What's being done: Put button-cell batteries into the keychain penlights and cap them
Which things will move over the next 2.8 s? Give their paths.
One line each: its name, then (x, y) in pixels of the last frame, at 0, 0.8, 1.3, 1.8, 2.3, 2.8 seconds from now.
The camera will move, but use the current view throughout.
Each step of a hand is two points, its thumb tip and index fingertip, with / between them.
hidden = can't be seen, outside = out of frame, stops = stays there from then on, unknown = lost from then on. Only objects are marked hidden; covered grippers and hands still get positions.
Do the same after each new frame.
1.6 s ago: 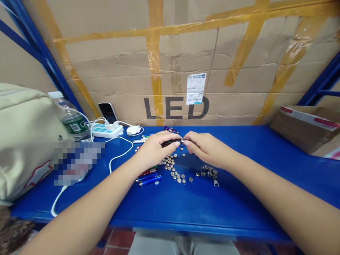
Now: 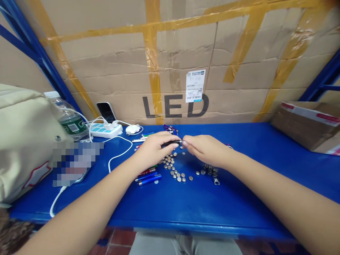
right hand: (183, 143)/(190, 151) (181, 136)/(185, 151) (182, 142)/(190, 152) (181, 140)/(186, 154) (181, 138)/(187, 150) (183, 144)/(189, 151)

